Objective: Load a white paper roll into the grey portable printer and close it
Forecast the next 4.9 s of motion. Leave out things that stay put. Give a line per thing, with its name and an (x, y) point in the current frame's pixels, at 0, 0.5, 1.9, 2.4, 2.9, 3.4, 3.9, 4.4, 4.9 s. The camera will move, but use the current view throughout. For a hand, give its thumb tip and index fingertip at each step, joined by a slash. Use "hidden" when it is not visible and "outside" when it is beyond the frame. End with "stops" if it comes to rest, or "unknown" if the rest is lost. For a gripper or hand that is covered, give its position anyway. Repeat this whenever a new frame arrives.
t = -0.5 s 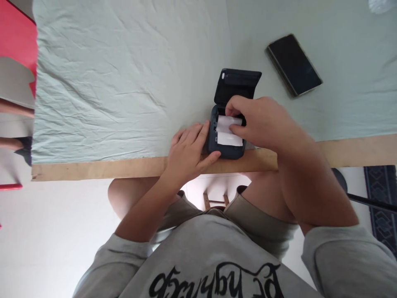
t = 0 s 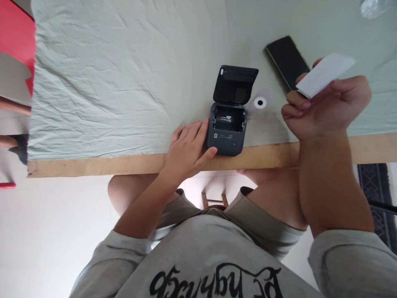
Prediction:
white paper roll with wide core: (321, 76) (290, 96) (291, 90) stops
white paper roll with narrow core: (257, 104) (257, 104) (260, 106) (259, 111) (258, 111) (261, 115) (270, 101) (257, 101) (230, 110)
right hand: (313, 82)/(313, 76) (275, 103)/(288, 101) (254, 114)/(255, 103) (249, 119)/(251, 103) (248, 121)/(249, 106) (247, 121)/(254, 110) (269, 95)/(267, 86) (245, 111)/(249, 84) (232, 116)/(229, 114)

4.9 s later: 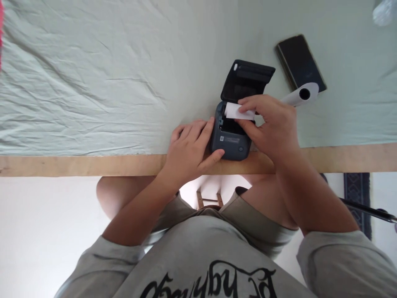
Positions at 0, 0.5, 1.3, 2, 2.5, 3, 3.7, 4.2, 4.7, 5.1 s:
white paper roll with narrow core: (239, 112) (234, 126) (234, 141) (235, 140) (235, 140) (235, 140) (236, 123) (240, 119) (294, 115) (269, 111)
left hand: (225, 150)/(213, 120) (226, 129)/(222, 111) (226, 141)/(217, 103) (233, 149)/(223, 110) (231, 164)/(216, 115) (229, 161)/(217, 116) (222, 147)/(214, 118) (222, 148)/(216, 119) (221, 145)/(215, 119) (223, 144)/(214, 119)
right hand: (239, 118)/(237, 116) (238, 134)/(240, 143) (272, 101)/(270, 86) (245, 123)/(240, 102) (243, 164)/(245, 103) (250, 142)/(250, 100) (240, 115)/(242, 115) (242, 127)/(231, 108) (266, 117)/(280, 123) (256, 117)/(264, 107)

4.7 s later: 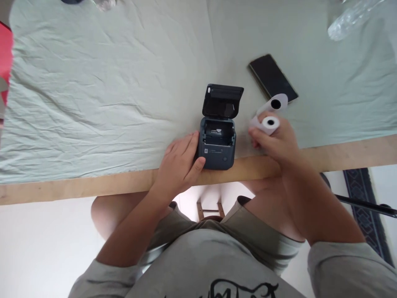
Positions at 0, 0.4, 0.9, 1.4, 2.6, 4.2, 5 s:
white paper roll with wide core: (272, 106) (272, 106) (271, 107) (288, 102) (219, 131) (216, 137) (218, 151)
white paper roll with narrow core: (267, 125) (249, 122) (244, 125) stops
left hand: (205, 157)/(200, 133) (206, 157)/(200, 133) (206, 157)/(199, 133) (206, 157)/(200, 133) (210, 160)/(200, 134) (208, 148)/(203, 130) (208, 153)/(203, 130)
right hand: (244, 128)/(259, 132) (238, 128)/(244, 118) (261, 116)/(269, 91) (278, 109)/(295, 88) (227, 133)/(216, 130) (220, 144)/(227, 152) (238, 117)/(245, 85)

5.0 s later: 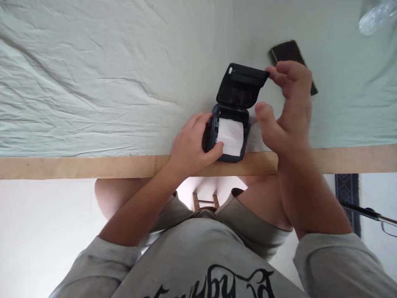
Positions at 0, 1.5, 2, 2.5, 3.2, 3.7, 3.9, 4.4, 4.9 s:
white paper roll with wide core: (231, 131) (231, 131) (231, 131) (231, 131) (232, 122) (230, 125) (231, 126) (280, 105) (308, 109)
left hand: (218, 143)/(214, 117) (224, 166)/(209, 119) (222, 162)/(211, 119) (219, 150)/(211, 119) stops
right hand: (264, 104)/(277, 67) (240, 123)/(246, 151) unknown

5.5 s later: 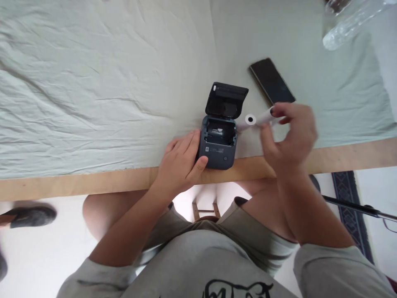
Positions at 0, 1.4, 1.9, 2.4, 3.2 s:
white paper roll with narrow core: (247, 122) (246, 126) (226, 124) (216, 130) (219, 141)
right hand: (260, 124)/(262, 105) (244, 132)/(243, 110) (223, 128)/(219, 123) (221, 132)/(221, 139) (252, 119)/(259, 91)

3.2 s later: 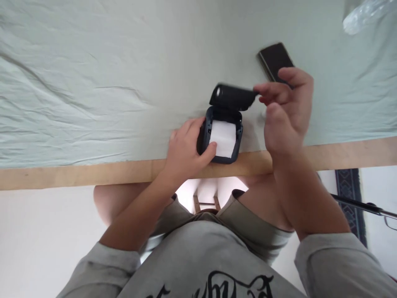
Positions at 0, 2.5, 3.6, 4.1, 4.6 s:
white paper roll with narrow core: (223, 134) (224, 145) stops
left hand: (211, 143)/(207, 120) (226, 151)/(216, 124) (223, 163)/(208, 124) (220, 167)/(207, 125) (214, 150)/(205, 124)

